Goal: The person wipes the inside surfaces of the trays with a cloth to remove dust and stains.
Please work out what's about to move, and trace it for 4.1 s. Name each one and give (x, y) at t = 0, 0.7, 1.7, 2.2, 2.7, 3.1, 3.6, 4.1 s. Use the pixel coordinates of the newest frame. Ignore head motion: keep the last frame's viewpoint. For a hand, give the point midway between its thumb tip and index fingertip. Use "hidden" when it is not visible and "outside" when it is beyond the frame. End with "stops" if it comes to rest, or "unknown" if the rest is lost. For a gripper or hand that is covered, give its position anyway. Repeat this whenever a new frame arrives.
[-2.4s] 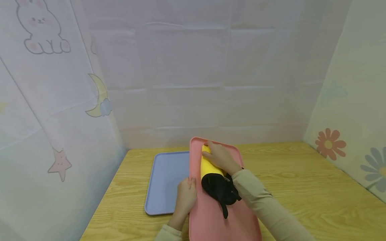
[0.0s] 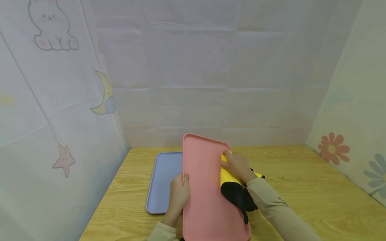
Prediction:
yellow and black cloth: (236, 185) (213, 184) (220, 185) (234, 187) (235, 188) (228, 188) (206, 192) (206, 193)
right hand: (226, 159) (202, 157) (208, 160) (224, 163) (225, 163) (216, 162) (193, 164) (191, 166)

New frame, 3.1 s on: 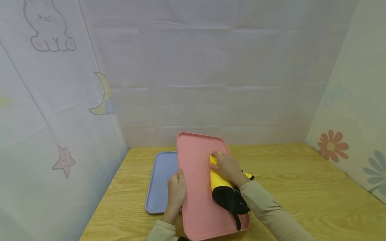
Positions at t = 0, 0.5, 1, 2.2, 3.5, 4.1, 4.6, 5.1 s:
pink plastic tray: (209, 182) (212, 182) (212, 182) (200, 180) (203, 179) (200, 178) (197, 179) (197, 179)
yellow and black cloth: (227, 187) (205, 192) (205, 192) (233, 192) (201, 199) (216, 194) (234, 194) (225, 196)
left hand: (186, 176) (189, 176) (190, 176) (178, 174) (183, 174) (179, 175) stops
right hand: (215, 161) (192, 163) (190, 165) (220, 167) (183, 172) (202, 168) (221, 169) (211, 171)

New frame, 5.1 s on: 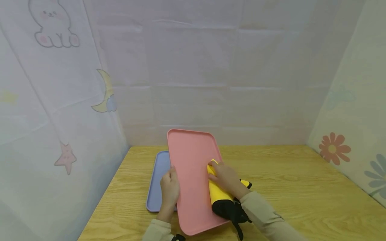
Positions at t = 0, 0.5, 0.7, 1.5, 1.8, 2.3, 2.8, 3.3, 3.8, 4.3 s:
yellow and black cloth: (226, 196) (208, 202) (201, 204) (196, 208) (202, 206) (212, 203) (223, 201) (231, 201) (231, 200) (236, 199)
right hand: (212, 171) (194, 176) (188, 178) (182, 183) (189, 182) (202, 179) (213, 178) (223, 178) (225, 174) (229, 170)

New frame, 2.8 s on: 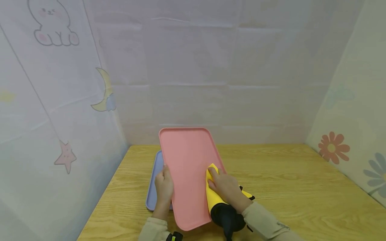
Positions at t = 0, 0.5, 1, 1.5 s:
yellow and black cloth: (223, 200) (230, 200) (231, 199) (236, 198)
right hand: (213, 177) (223, 177) (224, 173) (229, 169)

